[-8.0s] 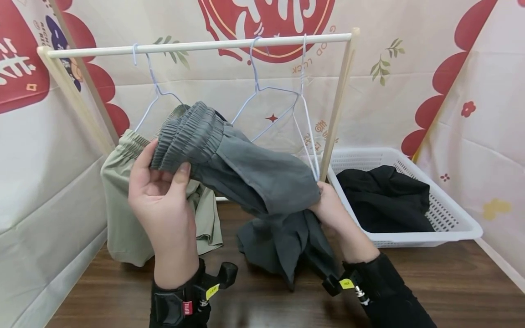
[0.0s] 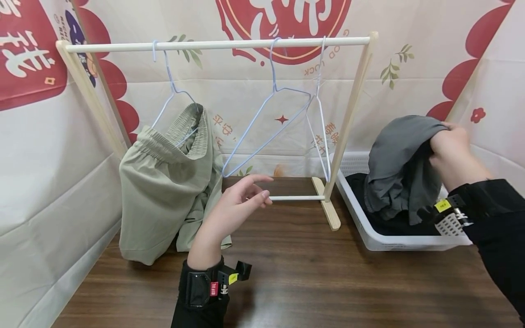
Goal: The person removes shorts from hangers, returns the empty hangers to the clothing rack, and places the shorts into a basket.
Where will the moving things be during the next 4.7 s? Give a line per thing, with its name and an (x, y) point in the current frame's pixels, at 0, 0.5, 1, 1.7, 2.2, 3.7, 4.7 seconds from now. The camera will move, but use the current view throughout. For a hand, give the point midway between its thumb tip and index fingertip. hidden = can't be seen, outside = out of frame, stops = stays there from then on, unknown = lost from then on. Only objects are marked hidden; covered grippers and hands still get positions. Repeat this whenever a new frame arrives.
light green shorts: (168, 187) (168, 187) (168, 187) (168, 187) (168, 187) (190, 183) (188, 182)
left hand: (278, 187) (278, 187) (280, 187) (269, 182) (227, 170) (160, 134) (144, 141)

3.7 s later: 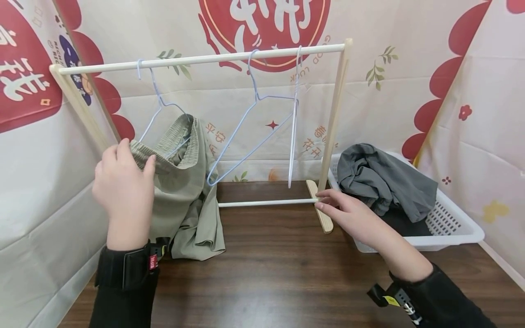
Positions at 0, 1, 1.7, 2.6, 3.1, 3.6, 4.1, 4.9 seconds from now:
light green shorts: (174, 191) (174, 190) (177, 189) (186, 190) (187, 191) (184, 187) (185, 183) (188, 189)
blue wire hanger: (162, 111) (163, 111) (173, 109) (181, 111) (178, 110) (179, 105) (178, 101) (185, 115)
left hand: (146, 146) (132, 153) (133, 141) (156, 155) (152, 150) (144, 137) (142, 127) (148, 144)
right hand: (324, 200) (320, 210) (320, 212) (318, 217) (319, 218) (319, 218) (315, 215) (310, 202)

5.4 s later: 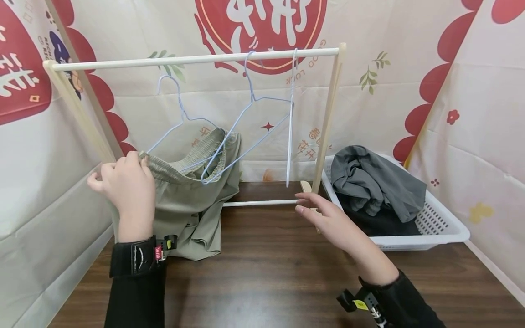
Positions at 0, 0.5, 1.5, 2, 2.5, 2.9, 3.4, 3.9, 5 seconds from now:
light green shorts: (189, 198) (188, 202) (208, 211) (227, 219) (235, 220) (244, 225) (249, 232) (254, 238) (260, 240)
blue wire hanger: (185, 127) (189, 137) (217, 160) (233, 167) (245, 170) (254, 174) (257, 184) (262, 190) (266, 197)
left hand: (148, 159) (151, 169) (177, 185) (190, 187) (203, 189) (210, 191) (215, 193) (220, 201) (224, 204)
right hand: (303, 201) (297, 196) (300, 192) (304, 184) (302, 183) (304, 186) (304, 195) (306, 206) (313, 215)

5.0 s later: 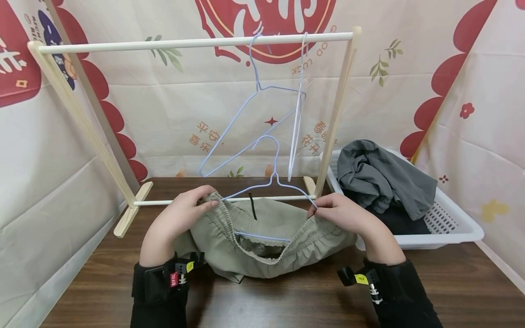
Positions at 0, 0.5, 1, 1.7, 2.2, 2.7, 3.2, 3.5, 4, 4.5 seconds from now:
light green shorts: (264, 239) (257, 237) (252, 233) (257, 239) (262, 240) stops
blue wire hanger: (272, 193) (266, 179) (266, 171) (268, 170) (274, 170) (285, 183) (283, 183) (285, 183) (289, 179) (292, 178)
left hand: (227, 201) (220, 191) (209, 178) (205, 185) (214, 188) (219, 191) (213, 181) (205, 176) stops
right hand: (320, 213) (317, 195) (323, 188) (333, 186) (334, 183) (324, 194) (326, 192) (327, 191) (331, 188) (332, 186)

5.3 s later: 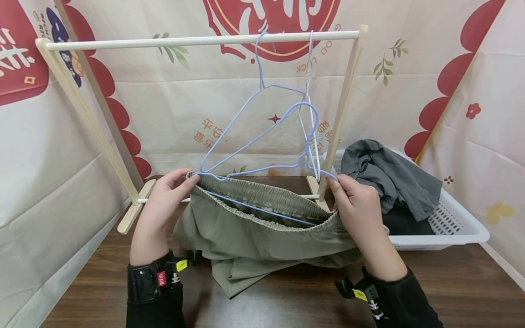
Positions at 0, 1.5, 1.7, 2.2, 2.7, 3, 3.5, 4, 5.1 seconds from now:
light green shorts: (264, 240) (263, 241) (265, 244) (264, 247) (261, 250) (261, 250) (261, 250) (261, 252) (255, 255)
blue wire hanger: (297, 174) (294, 175) (292, 177) (292, 177) (292, 176) (293, 176) (290, 179) (289, 179) (280, 184)
left hand: (208, 175) (216, 190) (218, 192) (220, 194) (196, 171) (202, 177) (212, 192) (207, 188) (195, 186)
right hand: (335, 185) (335, 186) (332, 186) (331, 186) (332, 185) (331, 185) (329, 187) (326, 193) (313, 203)

